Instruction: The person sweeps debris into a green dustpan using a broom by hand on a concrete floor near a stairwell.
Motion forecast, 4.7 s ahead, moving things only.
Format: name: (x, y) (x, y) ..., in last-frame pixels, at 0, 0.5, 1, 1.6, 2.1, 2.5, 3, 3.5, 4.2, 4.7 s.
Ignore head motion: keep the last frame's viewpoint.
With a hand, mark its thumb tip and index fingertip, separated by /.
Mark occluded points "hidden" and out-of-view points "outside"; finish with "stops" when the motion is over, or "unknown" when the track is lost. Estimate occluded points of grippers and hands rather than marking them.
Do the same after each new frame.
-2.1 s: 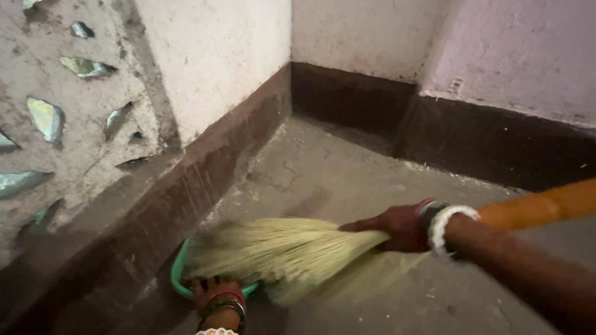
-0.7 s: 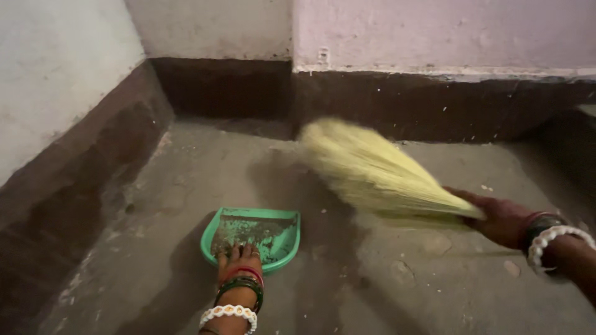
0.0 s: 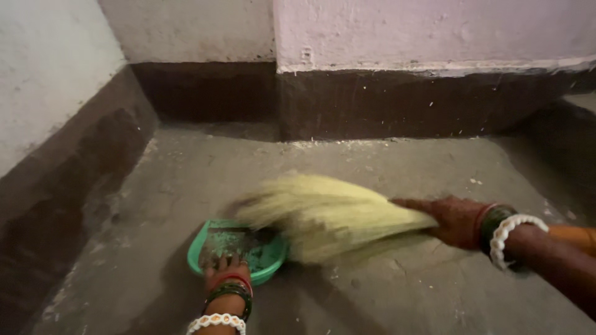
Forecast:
green plastic dustpan: (215, 252) (196, 259) (184, 275) (257, 234) (306, 231) (336, 218) (365, 217) (392, 217) (434, 233) (454, 250)
yellow broom with orange handle: (405, 218) (346, 171) (311, 229) (468, 182) (446, 236) (551, 197) (501, 263) outside outside outside
right hand: (415, 233)/(392, 201) (364, 187)/(355, 161) (329, 235)/(305, 212) (477, 199)/(474, 170) (461, 252)/(440, 221) (555, 214)/(556, 182) (511, 285)/(501, 245) outside outside outside

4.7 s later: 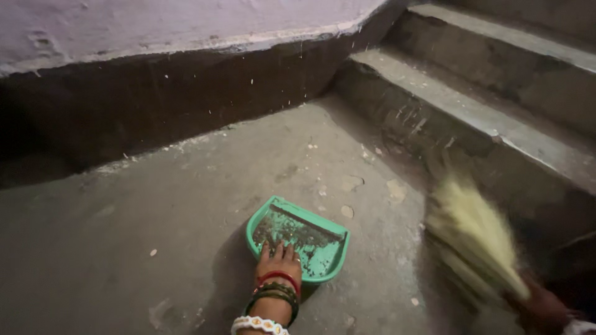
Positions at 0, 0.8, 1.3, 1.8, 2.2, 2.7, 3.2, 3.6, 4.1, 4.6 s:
green plastic dustpan: (298, 239) (243, 241) (196, 258) (139, 270) (133, 273) (119, 283) (96, 301) (105, 315) outside outside
yellow broom with orange handle: (505, 274) (411, 192) (334, 225) (346, 173) (272, 222) (309, 180) (270, 218) (289, 201) (236, 238) (256, 212)
left hand: (293, 270)/(294, 248) (243, 286)/(242, 252) (201, 313)/(197, 275) (153, 316)/(145, 282) (144, 316)/(145, 284) outside/(123, 300) outside/(109, 326) outside/(108, 331) outside outside
right hand: (494, 289)/(519, 272) (413, 208)/(408, 175) (341, 241)/(328, 212) (352, 187)/(351, 162) (286, 241)/(262, 211) (315, 195)/(303, 170) (277, 234)/(261, 203) (294, 218)/(279, 189) (240, 259)/(220, 221) (280, 228)/(259, 202)

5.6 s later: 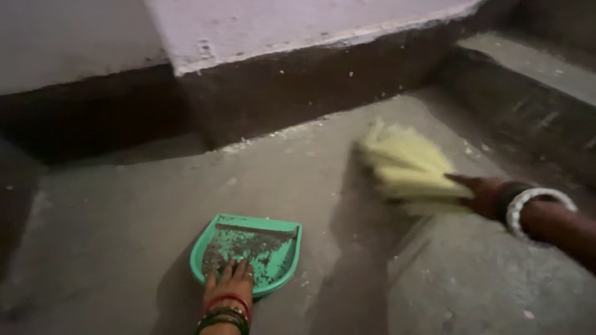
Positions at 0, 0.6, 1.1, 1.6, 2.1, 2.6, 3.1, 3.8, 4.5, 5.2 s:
green plastic dustpan: (248, 252) (277, 222) (318, 211) (333, 207) (312, 206) (285, 204) (255, 208) (206, 233) (175, 291) (151, 328)
yellow broom with orange handle: (449, 188) (471, 173) (522, 207) (542, 179) (491, 178) (482, 152) (465, 150) (421, 137) (306, 184) (246, 257)
left hand: (245, 298)/(249, 263) (271, 267)/(279, 237) (314, 253)/(318, 220) (323, 249)/(331, 220) (310, 243)/(311, 214) (284, 231)/(283, 217) (254, 235)/(252, 224) (209, 261)/(205, 252) (180, 324)/(175, 317) outside
right hand: (460, 201)/(448, 173) (478, 191)/(461, 161) (532, 224)/(521, 195) (555, 204)/(526, 172) (497, 194)/(485, 168) (495, 168)/(481, 142) (469, 163)/(464, 139) (432, 151)/(412, 128) (323, 198)/(293, 170) (268, 265)/(244, 240)

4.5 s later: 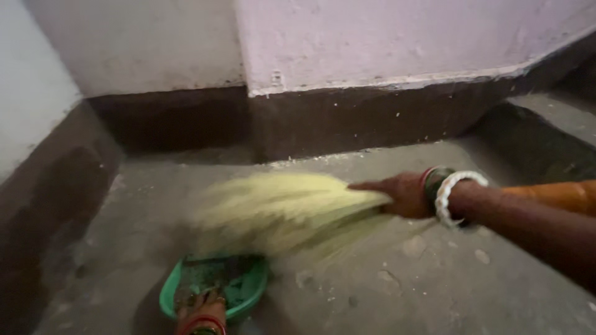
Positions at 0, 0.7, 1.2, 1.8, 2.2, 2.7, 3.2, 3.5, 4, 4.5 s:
green plastic dustpan: (215, 284) (186, 315) (160, 330) outside (268, 255) (356, 239) (420, 227) (465, 236) (489, 242) (490, 256)
yellow broom with orange handle: (359, 201) (298, 256) (311, 196) (279, 266) (446, 197) (503, 247) outside outside outside outside
left hand: (216, 314)/(211, 308) outside outside outside (272, 300)/(264, 273) (362, 287)/(350, 250) (414, 261)/(413, 238) (454, 271)/(461, 240) (481, 263)/(486, 249) (479, 290)/(484, 263)
right hand: (373, 215)/(348, 187) (318, 265)/(296, 242) (326, 207)/(309, 185) (303, 276)/(273, 256) (462, 212)/(444, 183) (520, 267)/(504, 237) outside outside outside outside

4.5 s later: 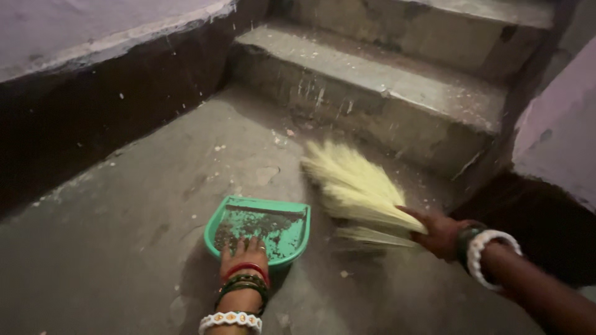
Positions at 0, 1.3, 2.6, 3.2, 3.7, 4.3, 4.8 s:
green plastic dustpan: (259, 230) outside outside outside outside outside outside
yellow broom with orange handle: (402, 220) (231, 229) (276, 168) (210, 246) (231, 185) (146, 247) (124, 306)
left hand: (259, 274)/(259, 239) outside outside outside outside outside outside
right hand: (409, 236)/(403, 207) (246, 244)/(219, 214) (278, 180)/(276, 153) (222, 263)/(199, 227) (235, 200)/(228, 172) (173, 250)/(127, 231) (155, 299)/(114, 292)

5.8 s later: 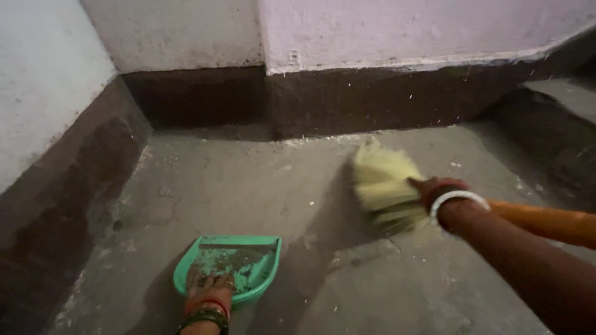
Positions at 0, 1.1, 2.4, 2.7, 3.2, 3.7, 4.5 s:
green plastic dustpan: (229, 267) (300, 236) (403, 223) (401, 222) (420, 194) (412, 187) (399, 194)
yellow broom with orange handle: (412, 194) (515, 196) outside (576, 226) outside (588, 210) (565, 206)
left hand: (222, 303)/(230, 284) (293, 269)/(293, 254) (396, 249)/(399, 227) (398, 244)/(402, 228) (410, 220)/(416, 199) (401, 209)/(408, 194) (390, 221)/(396, 203)
right hand: (430, 200)/(409, 177) (528, 207)/(514, 183) outside outside/(567, 216) outside outside/(578, 191) outside/(560, 195)

